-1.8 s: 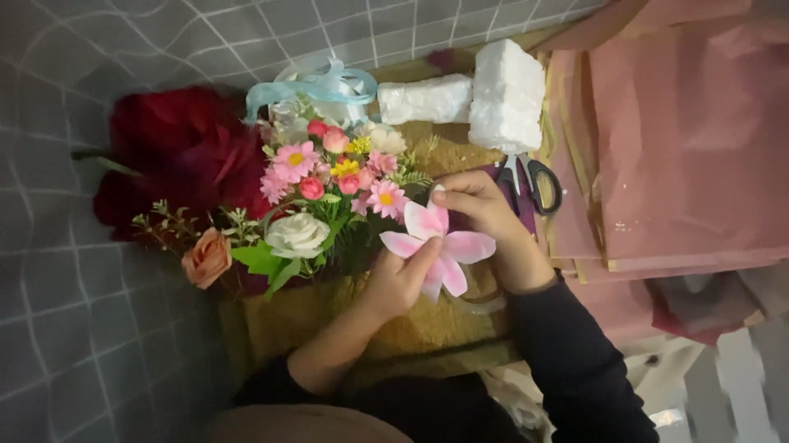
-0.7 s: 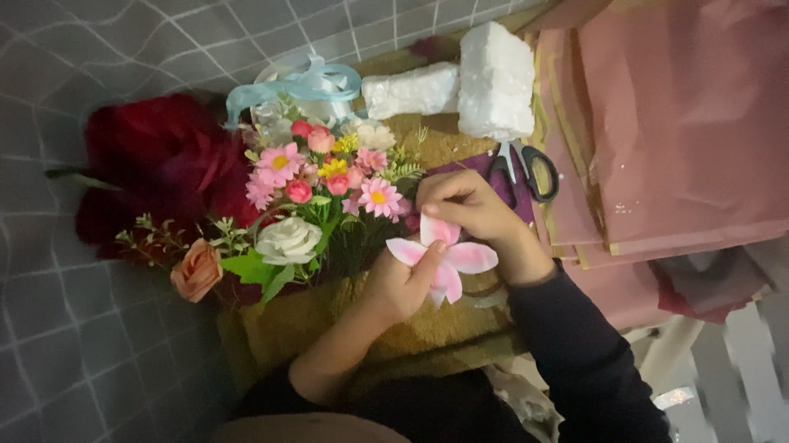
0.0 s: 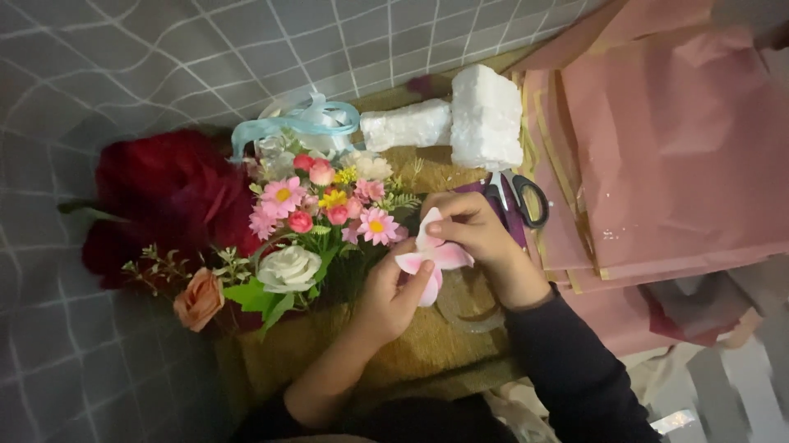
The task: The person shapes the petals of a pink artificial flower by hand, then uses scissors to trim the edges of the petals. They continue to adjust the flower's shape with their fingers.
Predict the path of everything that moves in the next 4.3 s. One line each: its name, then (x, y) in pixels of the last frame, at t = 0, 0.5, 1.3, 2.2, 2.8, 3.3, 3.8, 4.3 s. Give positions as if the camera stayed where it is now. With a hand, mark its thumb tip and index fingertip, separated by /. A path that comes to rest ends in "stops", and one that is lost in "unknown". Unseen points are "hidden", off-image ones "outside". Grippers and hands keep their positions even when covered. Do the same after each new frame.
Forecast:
pink artificial lily flower: (433, 255) (435, 265) (430, 256) (426, 268) (424, 264) (436, 260) (433, 271) (446, 268)
left hand: (432, 261)/(437, 251) (424, 266)/(422, 294) (413, 258)/(426, 265) (428, 262)/(422, 284) (420, 260)/(417, 279) (439, 268)/(426, 253) (411, 248)/(415, 253) (420, 255)/(418, 264)
right hand: (425, 229)/(429, 236) (422, 226)/(424, 235) (435, 220)/(435, 232) (426, 253)/(428, 247) (423, 234)/(423, 237) (432, 230)/(434, 236) (421, 267)/(418, 255) (426, 254)/(423, 246)

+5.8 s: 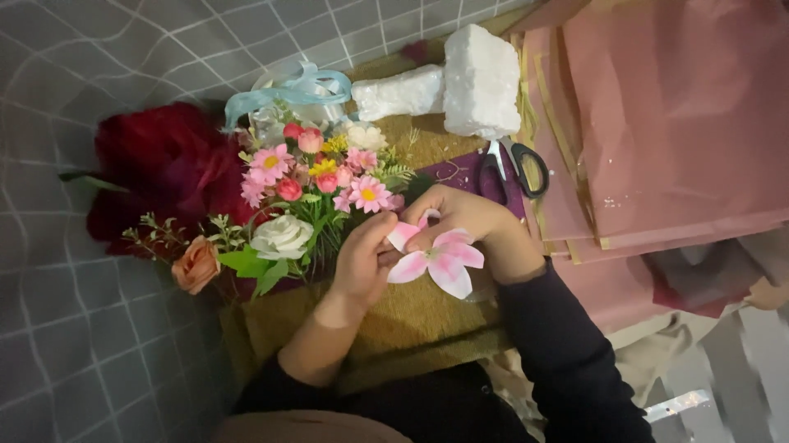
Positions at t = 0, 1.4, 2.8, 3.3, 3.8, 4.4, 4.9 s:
pink artificial lily flower: (435, 255) (460, 243) (469, 254) (469, 264) (462, 284) (422, 241) (423, 221)
left hand: (399, 216)/(389, 245) (423, 233)/(422, 244) (459, 281)/(443, 301) (459, 287)/(456, 319) (455, 326)/(438, 347) (424, 269)/(414, 303) (431, 263)/(423, 295)
right hand: (404, 256)/(410, 246) (434, 237)/(434, 243) (452, 271)/(469, 263) (449, 290)/(474, 279) (452, 304)/(474, 294) (493, 183)/(423, 250) (443, 228)/(410, 200)

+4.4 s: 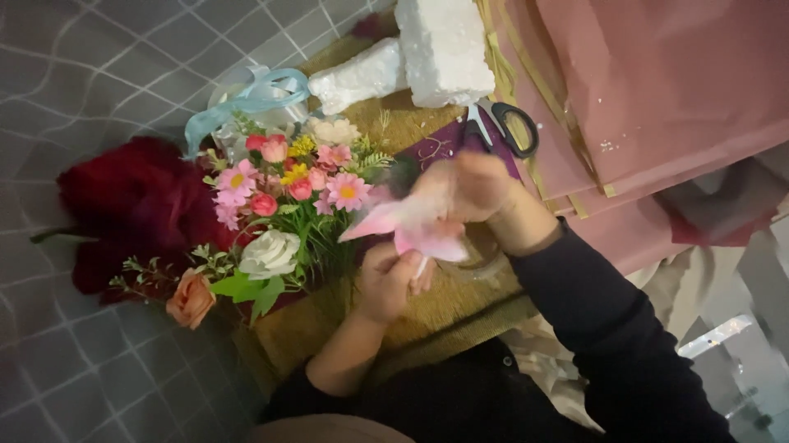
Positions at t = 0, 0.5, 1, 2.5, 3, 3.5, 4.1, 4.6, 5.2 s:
pink artificial lily flower: (409, 228) (408, 206) (468, 153) (429, 148) (437, 167) (439, 164) (436, 163) (434, 162) (433, 155)
large white foam block: (444, 48) (444, 48) (444, 48) (444, 48) (444, 48) (453, 9) (454, 21) stops
left hand: (420, 254)/(418, 290) (426, 247)/(424, 282) (436, 229)/(438, 222) (425, 155)/(421, 142) (443, 163)/(437, 159) (438, 160)/(434, 157) (435, 153)/(435, 151) (437, 150)/(437, 149) (443, 155)/(439, 149)
right hand: (467, 152)/(406, 239) (428, 210)/(390, 186) (463, 147)/(451, 145) (416, 132)/(426, 131) (428, 139)/(430, 139) (446, 105)/(446, 77) (458, 108)/(460, 118) (417, 145)/(426, 125) (421, 131)/(427, 116)

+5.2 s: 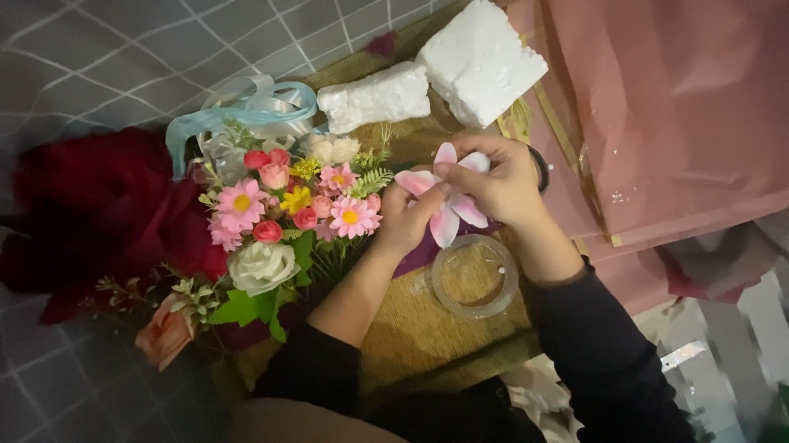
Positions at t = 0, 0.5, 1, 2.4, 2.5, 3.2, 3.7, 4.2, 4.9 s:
left hand: (454, 190)/(450, 183) (462, 190)/(450, 214) (452, 186)/(447, 195) (445, 182)/(445, 176) (446, 178)/(446, 168) (443, 185)/(450, 181) (438, 182)/(451, 185) (448, 192)/(454, 189) (442, 190)/(447, 190)
right hand: (437, 167)/(445, 152) (449, 147)/(451, 168) (434, 182)/(436, 167) (473, 136)/(453, 130) (455, 155)/(449, 133) (456, 147)/(458, 119) (433, 176)/(435, 168) (451, 147)/(449, 157) (491, 122)/(464, 119)

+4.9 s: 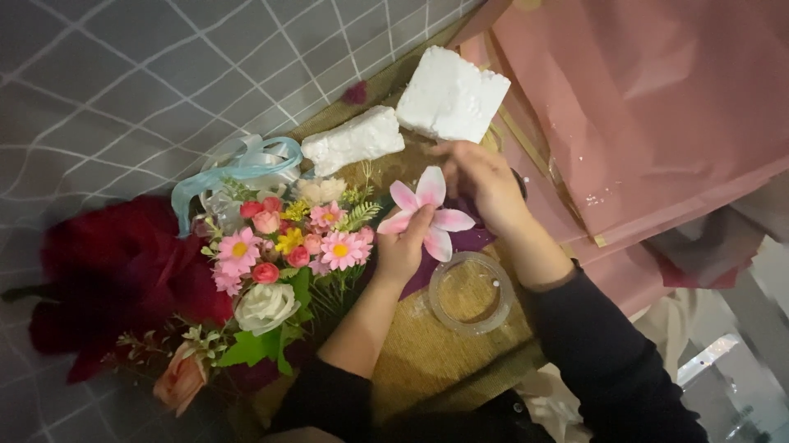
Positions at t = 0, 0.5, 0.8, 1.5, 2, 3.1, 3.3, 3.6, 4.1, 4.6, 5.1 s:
pink artificial lily flower: (425, 213) (422, 222) (422, 212) (412, 222) (409, 227) (374, 215) stops
black-handled scissors: (515, 183) (515, 183) (475, 177) (520, 197) (466, 198) (440, 206) (436, 205) (438, 204) stops
left hand: (428, 214)/(433, 214) (425, 214)/(427, 214) (423, 206)/(426, 204) (410, 203)/(414, 214) (426, 202)/(427, 200) (403, 205)/(392, 193) (399, 201)/(390, 191) (403, 208)/(392, 196) (404, 201)/(394, 193) stops
right hand: (459, 148)/(435, 148) (465, 181)/(463, 174) (467, 203)/(473, 167) (544, 212)/(516, 187) (467, 224)/(444, 160) (458, 288)/(437, 218) (448, 288)/(433, 221) (445, 284)/(436, 222) (438, 274)/(429, 227) (475, 275)/(440, 227) (454, 276)/(440, 236)

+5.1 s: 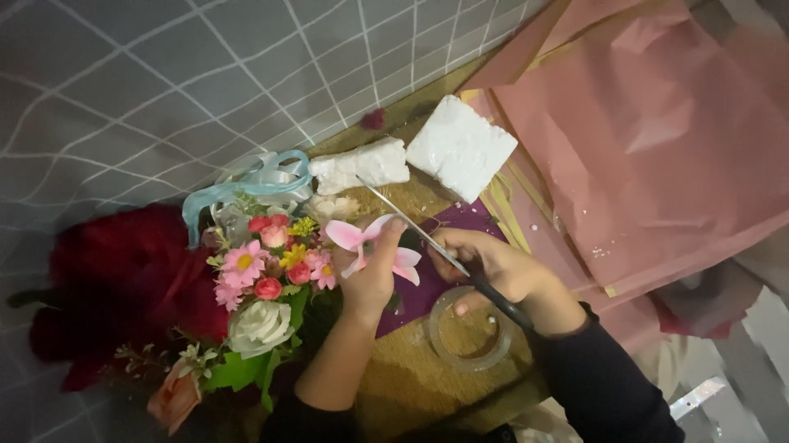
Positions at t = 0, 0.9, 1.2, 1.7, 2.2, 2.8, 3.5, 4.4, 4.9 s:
right hand: (452, 318)/(441, 275) (461, 317)/(443, 272) (458, 315)/(443, 273) (480, 314)/(448, 276) (459, 322)/(451, 274) (445, 309)/(455, 278) (457, 316)/(461, 274) (467, 311)/(455, 272) (462, 318)/(455, 274)

